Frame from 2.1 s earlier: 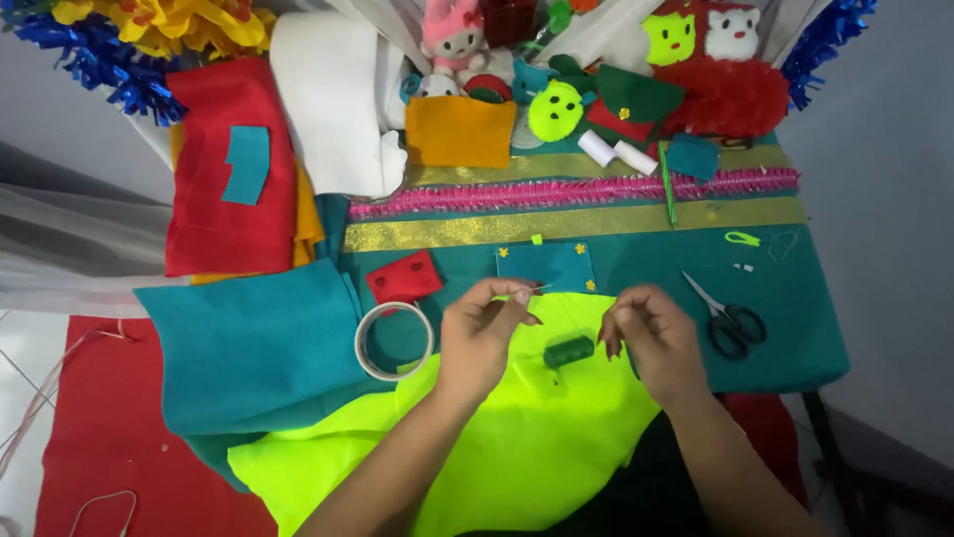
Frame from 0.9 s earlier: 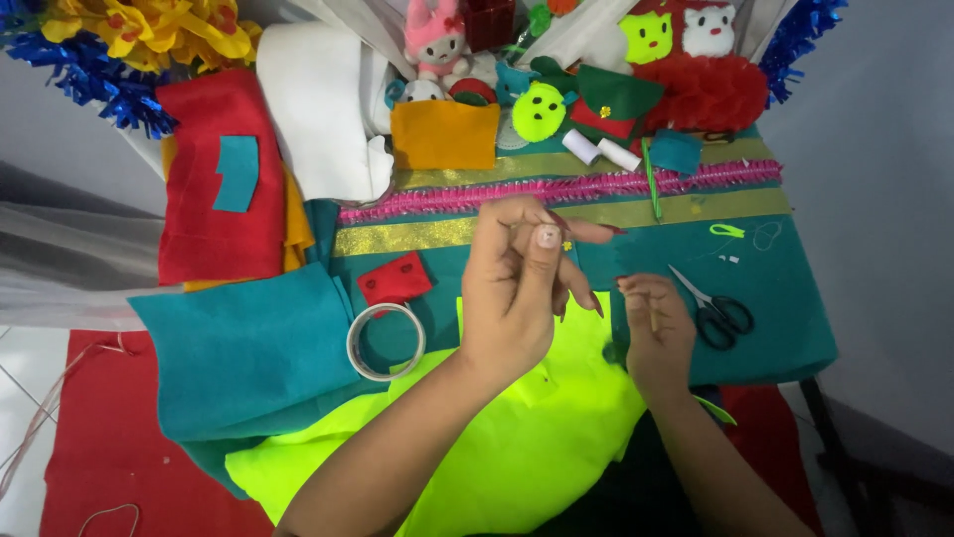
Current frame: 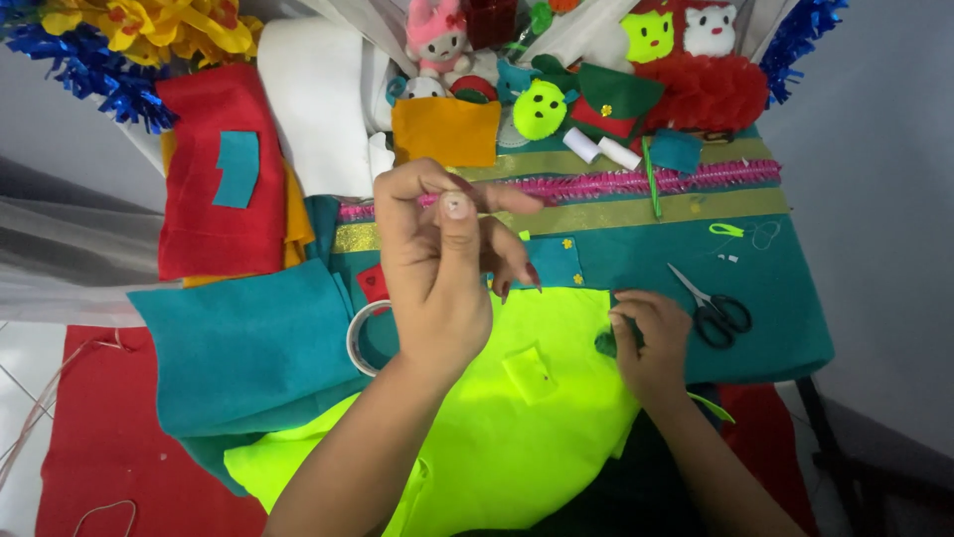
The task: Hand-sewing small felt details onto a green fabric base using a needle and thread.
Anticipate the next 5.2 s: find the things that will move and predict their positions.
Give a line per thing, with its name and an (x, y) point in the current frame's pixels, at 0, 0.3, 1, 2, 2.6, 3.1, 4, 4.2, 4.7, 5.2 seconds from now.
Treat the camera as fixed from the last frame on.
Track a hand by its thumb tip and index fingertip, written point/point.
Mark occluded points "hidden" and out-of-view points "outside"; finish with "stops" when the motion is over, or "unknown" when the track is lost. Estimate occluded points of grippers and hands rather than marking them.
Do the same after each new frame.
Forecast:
green thread spool: (608, 343) (605, 356) (586, 353) (594, 348) (594, 348) (594, 348) (594, 348) (594, 348) (594, 348) (638, 278)
black-handled scissors: (708, 307) (708, 307) (708, 307) (708, 307) (709, 307) (678, 334) (641, 352) (661, 332) (656, 304) (664, 309)
needle with green thread: (474, 198) (447, 190) (357, 178) (371, 169) (373, 174) (378, 178) (381, 178) (373, 179) (388, 231) (400, 230)
left hand: (455, 196)/(461, 197) (429, 191)/(433, 196) (334, 178)/(342, 182) (346, 167)/(361, 174) (347, 173)/(360, 175) (358, 176)/(367, 180) (360, 177)/(366, 180) (351, 176)/(354, 180) (354, 226)/(356, 226) (366, 222)/(374, 229)
right hand: (616, 313)/(614, 310) (613, 322)/(612, 318) (586, 312)/(585, 309) (610, 336)/(612, 325) (720, 332)/(733, 312) (690, 368)/(687, 331) (652, 373)/(651, 341) (666, 356)/(664, 338) (618, 359)/(615, 323) (643, 299)/(653, 269)

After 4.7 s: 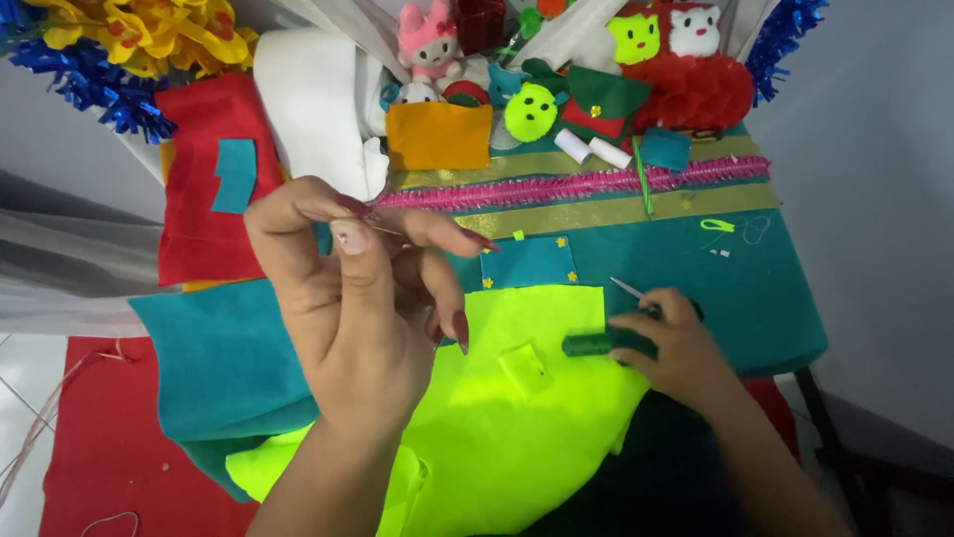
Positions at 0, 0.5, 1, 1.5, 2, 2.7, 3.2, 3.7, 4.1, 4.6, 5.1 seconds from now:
green thread spool: (587, 345) (633, 277) (678, 237) stops
black-handled scissors: (651, 303) (643, 303) (625, 304) stops
needle with green thread: (382, 230) (393, 230) (465, 249) (531, 290) (501, 274) (118, 211) (63, 297) (612, 338) (586, 365) (597, 355) (573, 334)
left hand: (349, 225)/(351, 226) (360, 222)/(368, 229) (436, 234)/(443, 252) (519, 285)/(523, 283) (485, 271)/(499, 272) (132, 220)/(154, 178) (84, 325)/(83, 300) (397, 450)/(393, 425) (517, 381)/(521, 325) (575, 374)/(601, 379) (547, 362)/(559, 343)
right hand: (616, 359)/(613, 323) (639, 298)/(649, 268) (698, 240)/(709, 184) (554, 337)/(503, 277) (534, 305)/(529, 332) (547, 309)/(533, 317) (551, 313)/(542, 309) (617, 336)/(614, 335) (592, 360)/(586, 361) (603, 328)/(604, 323) (610, 327)/(601, 321)

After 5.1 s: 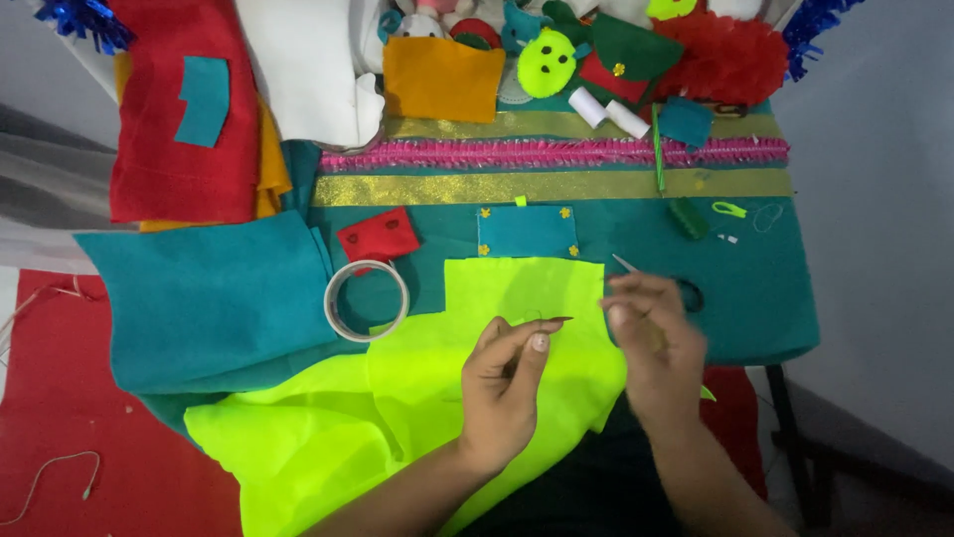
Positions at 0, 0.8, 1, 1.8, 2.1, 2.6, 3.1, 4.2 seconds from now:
needle with green thread: (574, 313) (547, 344) (557, 334) (601, 335) (599, 336) (590, 336) (605, 363) (581, 354)
left hand: (544, 341)/(558, 322) (575, 382)/(572, 301) (570, 389)/(559, 300) (573, 385)/(589, 353) (563, 365)/(586, 360) (551, 364)/(575, 360) (565, 371)/(609, 391) (561, 375)/(577, 363)
right hand: (614, 309)/(604, 302) (546, 346)/(528, 337) (562, 339)/(551, 334) (635, 317)/(624, 301) (648, 295)/(634, 286) (650, 314)/(635, 298) (636, 353)/(622, 339) (598, 343)/(589, 340)

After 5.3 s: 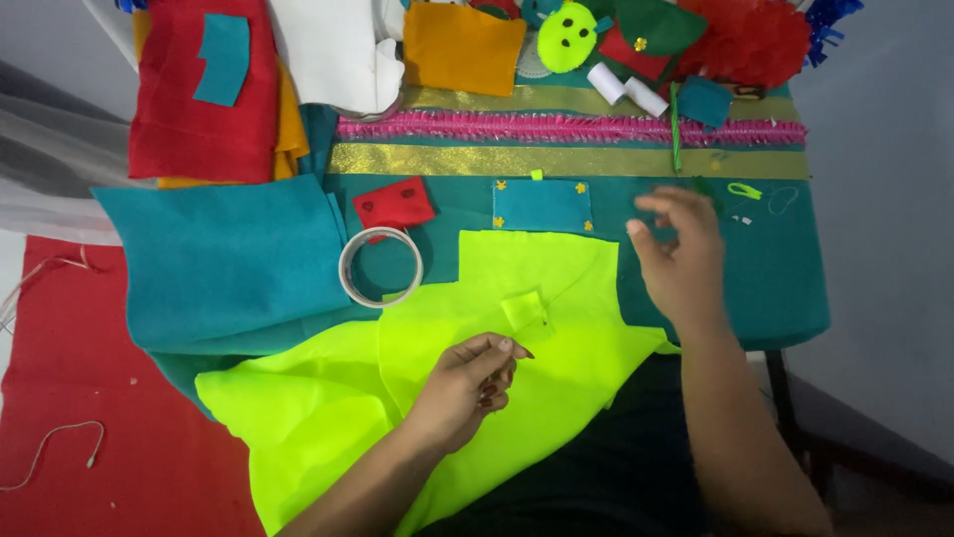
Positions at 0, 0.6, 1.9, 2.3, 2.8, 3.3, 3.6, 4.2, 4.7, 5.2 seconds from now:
black-handled scissors: (673, 242) (673, 242) (673, 242) (673, 242) (673, 242) (673, 242) (673, 242) (673, 242) (673, 242) (683, 272)
needle with green thread: (566, 292) (557, 299) (504, 411) (563, 344) (580, 330) (583, 351) (588, 349) (634, 339) (655, 320) (624, 301)
small neon-green felt piece: (526, 315) (526, 315) (526, 315) (526, 315) (526, 315) (526, 315) (526, 315) (550, 274) (553, 262) (553, 262)
left hand: (508, 344)/(523, 359) (479, 363)/(490, 382) (507, 321)/(516, 339) (523, 380)/(534, 405) (520, 392)/(533, 413) (525, 417)/(513, 427) (521, 413)/(513, 421) (564, 342)/(577, 304) (649, 311)/(658, 335) (611, 290)/(650, 289)
right hand: (629, 227)/(636, 200) (650, 240)/(644, 238) (590, 359)/(549, 330) (641, 264)/(631, 290) (725, 196)/(714, 213) (696, 237)/(673, 263) (711, 247)/(682, 275) (691, 321)/(647, 343) (734, 261)/(704, 238) (674, 288)/(692, 276)

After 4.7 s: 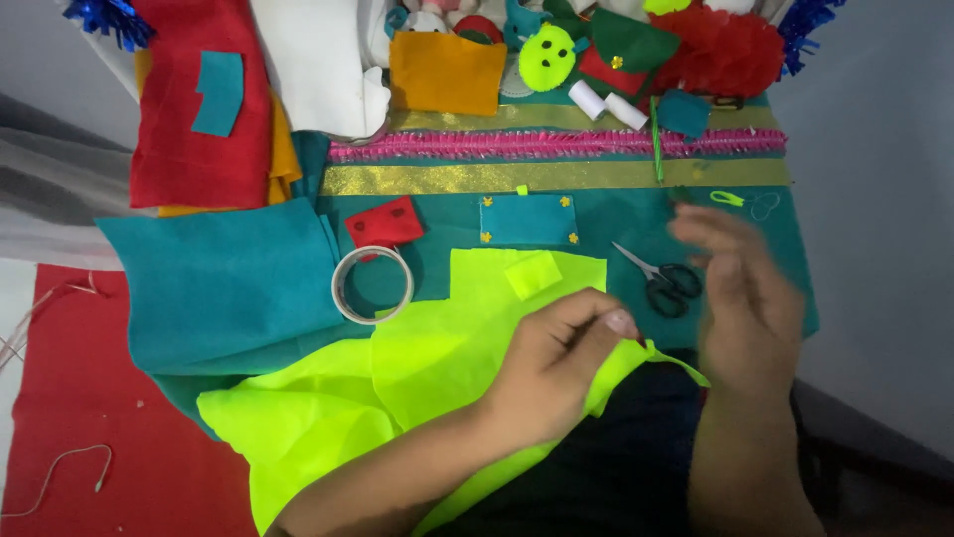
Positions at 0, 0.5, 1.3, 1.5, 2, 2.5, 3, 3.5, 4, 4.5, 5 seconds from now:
black-handled scissors: (659, 279) (665, 277) (655, 383) (651, 377) (650, 343) (712, 266) (706, 271) stops
needle with green thread: (632, 324) (601, 306) (608, 317) (611, 316) (625, 296) (613, 296) (621, 329) (617, 327) (618, 328) (610, 359) (617, 370)
left hand: (626, 315)/(636, 338) (588, 296)/(625, 294) (595, 317)/(612, 313) (599, 316)/(617, 309) (614, 298)/(635, 288) (605, 296)/(630, 301) (619, 331)/(628, 340) (599, 320)/(620, 346) (609, 319)/(616, 315) (606, 365)/(610, 370) (610, 373)/(611, 383)
right hand: (708, 264)/(680, 243) (664, 292)/(682, 280) (658, 426)/(634, 405) (646, 407)/(628, 395) (646, 382)/(640, 373) (700, 284)/(711, 272) (627, 339)/(625, 317) (634, 322)/(634, 316) (625, 331)/(630, 329) (625, 355)/(619, 353) (620, 369)/(630, 364)

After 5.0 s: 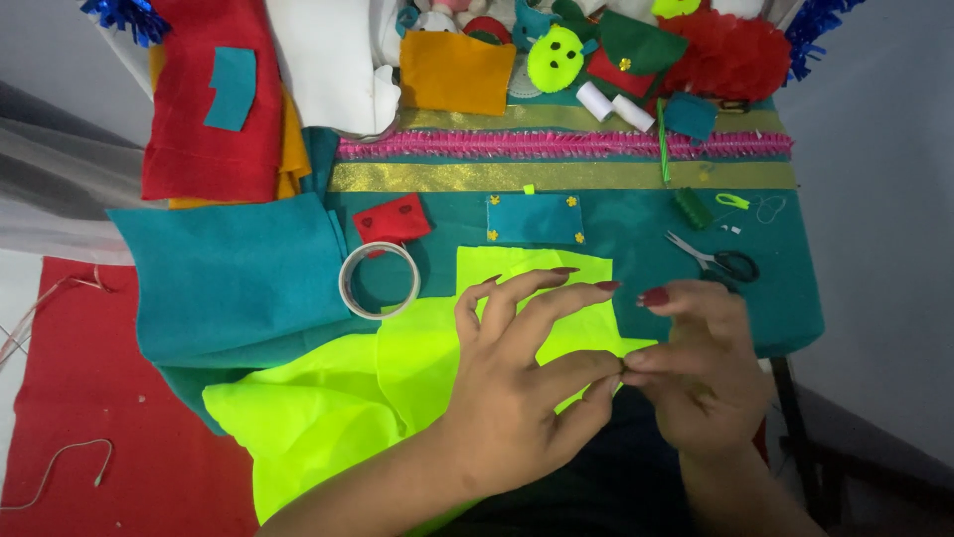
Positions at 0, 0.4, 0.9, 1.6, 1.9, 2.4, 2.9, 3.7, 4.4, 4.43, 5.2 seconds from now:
needle with green thread: (622, 367) (611, 353) (605, 345) (599, 336) (595, 328) (600, 332) (587, 323) (557, 338) (527, 315) (527, 315) (583, 303)
left hand: (614, 369)/(616, 378) (599, 352)/(603, 364) (590, 341)/(593, 350) (589, 341)/(592, 348) (579, 331)/(591, 335) (578, 345)/(579, 341) (575, 317)/(575, 319) (562, 304)/(571, 336) (523, 274)/(524, 256) (523, 275)/(525, 256) (561, 302)/(582, 281)
right hand: (623, 366)/(634, 361) (621, 369)/(621, 353) (629, 346)/(616, 336) (618, 344)/(612, 339) (612, 333)/(611, 326) (614, 327)/(604, 322) (594, 333)/(583, 296) (634, 249)/(631, 252) (550, 368)/(552, 355) (550, 365)/(552, 354) (580, 348)/(590, 346)

